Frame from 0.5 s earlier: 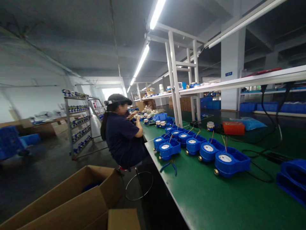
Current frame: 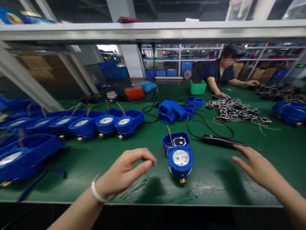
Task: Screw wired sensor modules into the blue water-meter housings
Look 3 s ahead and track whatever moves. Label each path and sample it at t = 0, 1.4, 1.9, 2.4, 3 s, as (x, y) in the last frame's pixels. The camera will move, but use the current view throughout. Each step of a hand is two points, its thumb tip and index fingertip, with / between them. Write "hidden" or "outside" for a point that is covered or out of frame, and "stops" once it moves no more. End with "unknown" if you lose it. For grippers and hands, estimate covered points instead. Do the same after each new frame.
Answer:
black electric screwdriver: (223, 142) hidden hidden (186, 111) (186, 108)
blue water meter with sensor module: (178, 155) (199, 159) (196, 158) stops
left hand: (152, 174)/(155, 175) (205, 169)/(205, 157) (204, 174)/(204, 160) (204, 172)/(202, 160) (204, 170)/(204, 159)

